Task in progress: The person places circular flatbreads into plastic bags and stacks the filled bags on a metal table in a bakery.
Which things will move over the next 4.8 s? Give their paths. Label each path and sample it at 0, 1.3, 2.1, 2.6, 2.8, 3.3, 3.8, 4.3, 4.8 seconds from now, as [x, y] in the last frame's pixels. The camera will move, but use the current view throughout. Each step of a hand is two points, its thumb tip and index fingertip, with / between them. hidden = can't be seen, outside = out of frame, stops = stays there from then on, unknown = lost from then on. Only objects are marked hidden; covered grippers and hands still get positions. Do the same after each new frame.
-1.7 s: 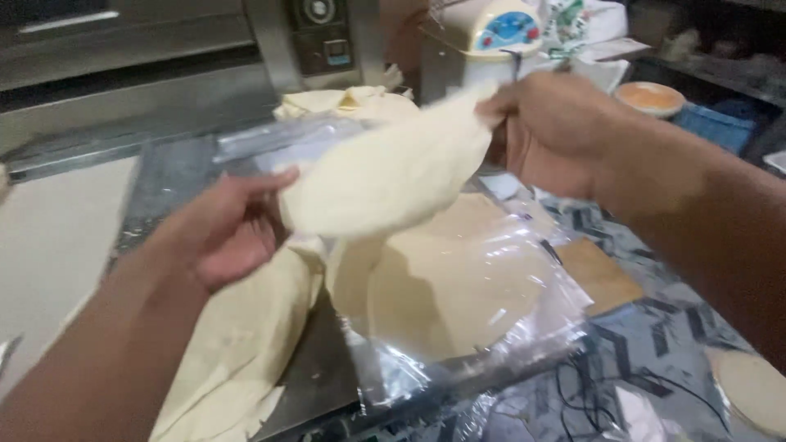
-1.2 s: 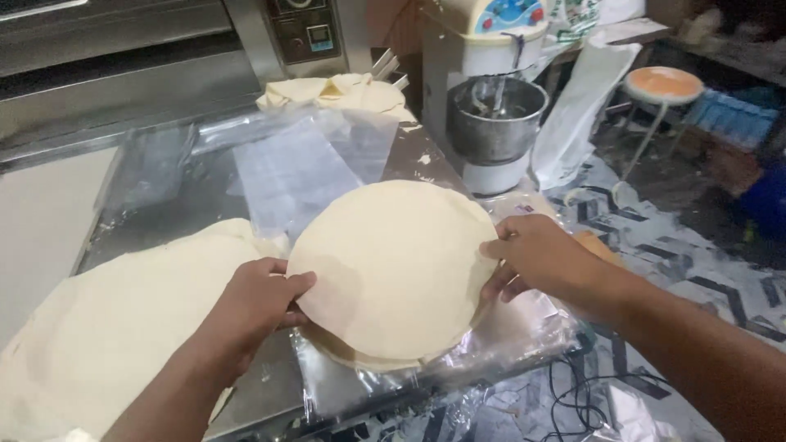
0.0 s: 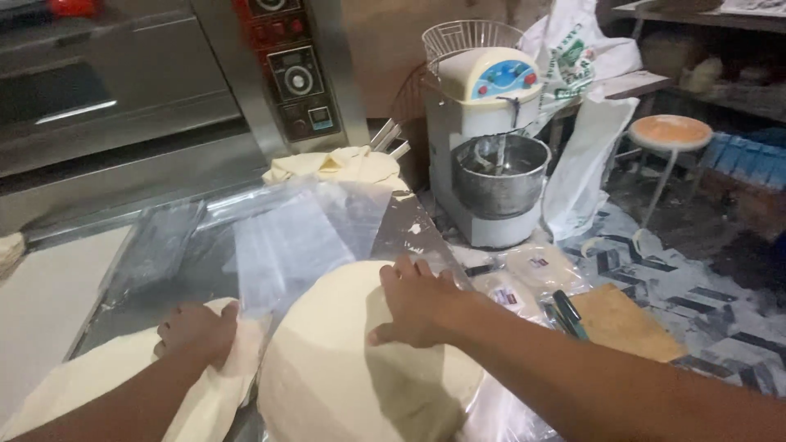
clear plastic sheet: hidden [295, 210] [293, 216] [301, 216] [307, 226] [458, 184] [491, 251] [387, 219] [381, 317]
left hand: [255, 270]/[241, 273] [232, 206]/[227, 230] [285, 249]/[304, 269] [300, 250]/[308, 266] [299, 261]/[309, 269] [217, 242]/[211, 248] [175, 229]/[213, 248] [312, 228]/[368, 268] [312, 298]/[308, 313]
right hand: [375, 345]/[393, 283] [370, 339]/[386, 268] [296, 245]/[311, 257] [325, 257]/[332, 254] [306, 262]/[338, 262] [504, 182]/[497, 188] [537, 189]/[521, 195] [421, 156]/[375, 168] [451, 250]/[452, 282]

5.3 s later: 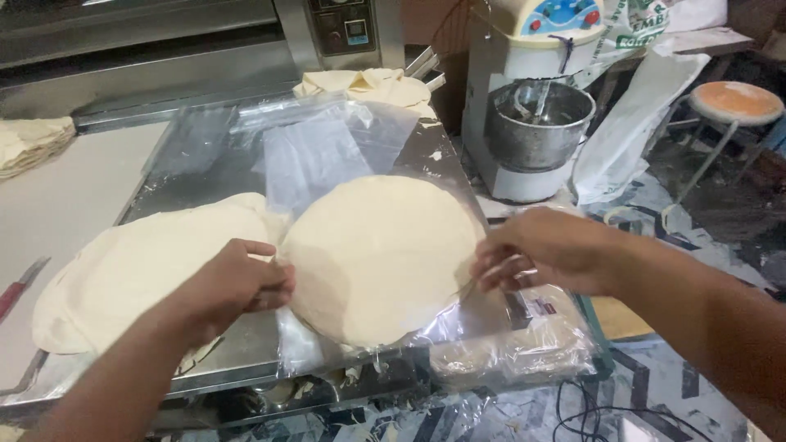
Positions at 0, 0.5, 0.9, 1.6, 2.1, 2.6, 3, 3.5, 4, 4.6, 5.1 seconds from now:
round flatbread: [154, 270] [154, 270] [154, 270] [154, 270] [177, 273] [274, 140] [340, 167] [376, 256] [391, 268] stops
left hand: [290, 266]/[275, 257] [248, 287]/[234, 303] [120, 348]/[98, 378] [65, 349]/[83, 365] [96, 320]/[98, 322] [180, 278]/[190, 296] [222, 201]/[278, 222] [300, 252]/[302, 267] [233, 275]/[219, 282] [127, 333]/[96, 317] [65, 337]/[69, 328]
right hand: [476, 238]/[477, 264] [485, 255]/[500, 285] [305, 220]/[325, 216] [69, 382]/[90, 353] [211, 220]/[225, 231] [278, 85]/[283, 89] [390, 106]/[385, 124] [439, 255]/[436, 269] [436, 272]/[484, 275] [270, 191]/[294, 195] [260, 195]/[277, 189]

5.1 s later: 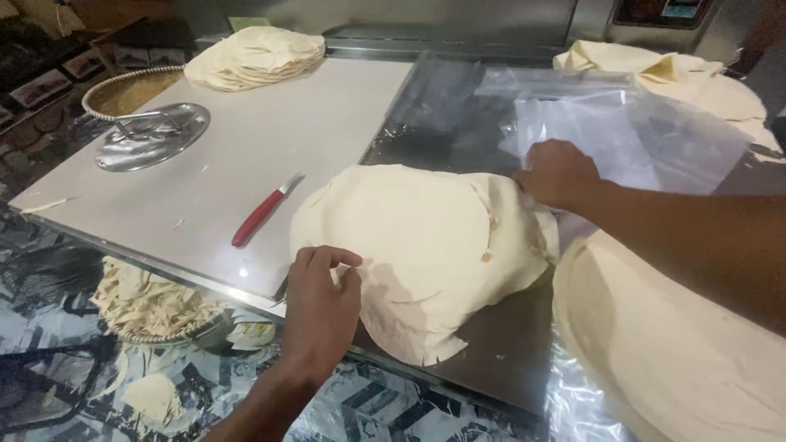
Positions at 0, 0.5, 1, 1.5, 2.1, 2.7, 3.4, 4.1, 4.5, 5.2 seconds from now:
clear plastic sheet: [516, 153] [487, 203] [698, 205] [774, 216] [760, 367] [750, 379] [734, 392] stops
round flatbread: [405, 233] [405, 233] [405, 233] [405, 233] [405, 233] [405, 233] [405, 233] [405, 233] [403, 239] [441, 198]
left hand: [352, 273]/[354, 265] [413, 183]/[460, 227] [686, 126]/[727, 83] [680, 218]/[683, 210] [629, 336]/[615, 349] [570, 366]/[556, 374] [437, 331]/[423, 328] [342, 283]/[356, 269] [355, 276]/[337, 263] [377, 283]/[347, 245]
right hand: [517, 177]/[531, 174] [492, 207]/[493, 184] outside/[659, 280] outside outside outside outside [366, 296]/[378, 272] [380, 246]/[394, 249] [471, 134]/[475, 142]

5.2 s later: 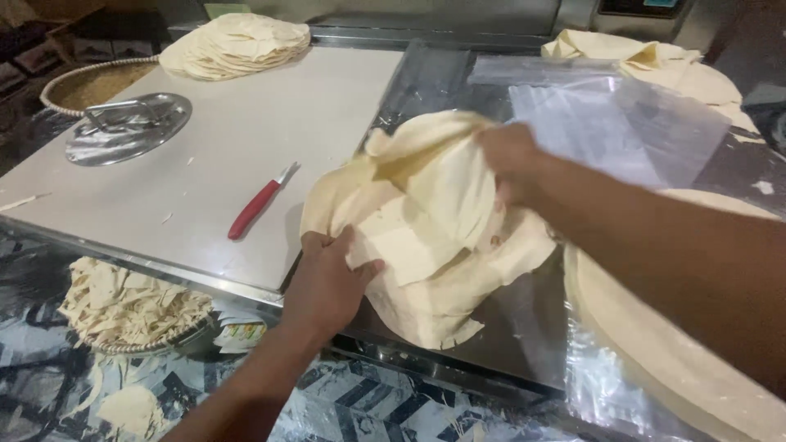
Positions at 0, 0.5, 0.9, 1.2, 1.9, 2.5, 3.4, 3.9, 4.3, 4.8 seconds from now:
round flatbread: [436, 184] [671, 70] [734, 230] outside [736, 322] [715, 323] stops
clear plastic sheet: hidden hidden hidden hidden hidden hidden hidden [485, 110] [581, 162] outside
left hand: [379, 268]/[347, 230] [452, 260]/[415, 249] [629, 168]/[648, 221] [742, 244]/[718, 222] [638, 302]/[606, 311] [600, 278]/[560, 297] [458, 213]/[458, 207] [456, 186]/[456, 189] [502, 127]/[530, 155] [783, 218]/outside
right hand: [468, 118]/[471, 128] outside outside outside outside outside [517, 150]/[523, 110] [515, 96]/[517, 99] [657, 163]/[643, 152] outside

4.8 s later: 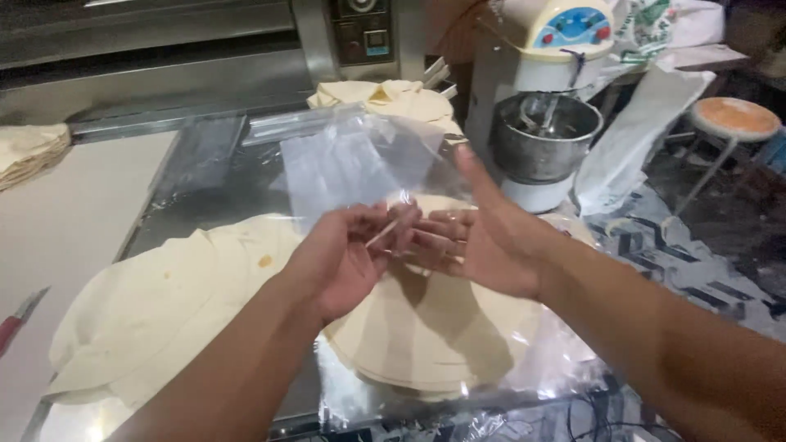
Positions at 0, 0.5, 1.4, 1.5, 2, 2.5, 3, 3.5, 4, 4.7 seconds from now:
clear plastic sheet: [399, 221] [437, 259] [441, 304] [440, 307] [436, 304] [436, 304] [436, 304] [436, 304] [436, 304] hidden
round flatbread with brown spots: [184, 307] [184, 307] [184, 307] [184, 307] [184, 307] [184, 307] [172, 308] [272, 253] [387, 180] [437, 300]
left hand: [370, 208]/[384, 201] [360, 236]/[370, 243] [330, 340]/[334, 350] [330, 341]/[333, 352] [187, 351]/[157, 342] [123, 374]/[107, 361] [125, 284]/[115, 280] [162, 273]/[165, 274] [259, 208]/[366, 244] [359, 289]/[335, 282]
right hand: [475, 155]/[428, 229] [487, 198]/[481, 227] [534, 283]/[543, 302] [533, 291]/[541, 315] [507, 229]/[514, 236] [295, 278]/[303, 276] [194, 252]/[224, 302] [290, 176]/[272, 184] [431, 105]/[395, 119] [509, 304]/[500, 321]

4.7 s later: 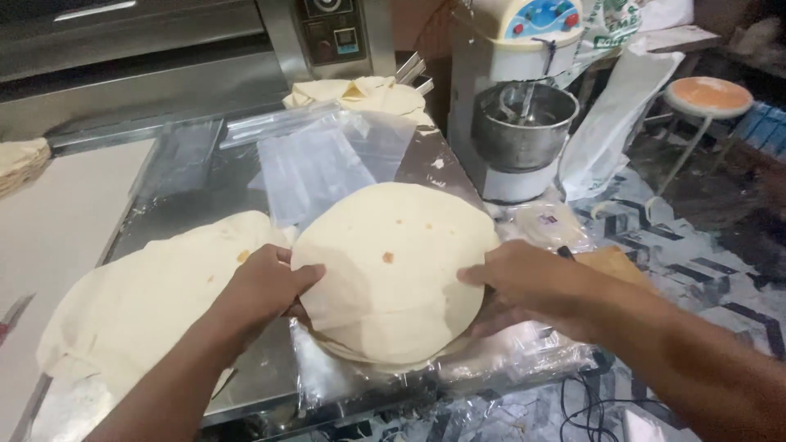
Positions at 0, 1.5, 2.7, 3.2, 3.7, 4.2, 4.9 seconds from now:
clear plastic sheet: hidden hidden [386, 219] [390, 269] [408, 292] [404, 293] [394, 289]
left hand: [321, 269]/[301, 265] [270, 206]/[248, 204] [350, 232]/[356, 226] [297, 260]/[282, 270] [325, 313]/[299, 316] [298, 330]/[301, 344] [247, 353]/[245, 366]
right hand: [454, 270]/[454, 289] [411, 246]/[437, 203] [424, 150]/[413, 188] [470, 236]/[455, 247] [502, 271]/[492, 294] [492, 298]/[494, 318] [462, 226]/[495, 202]

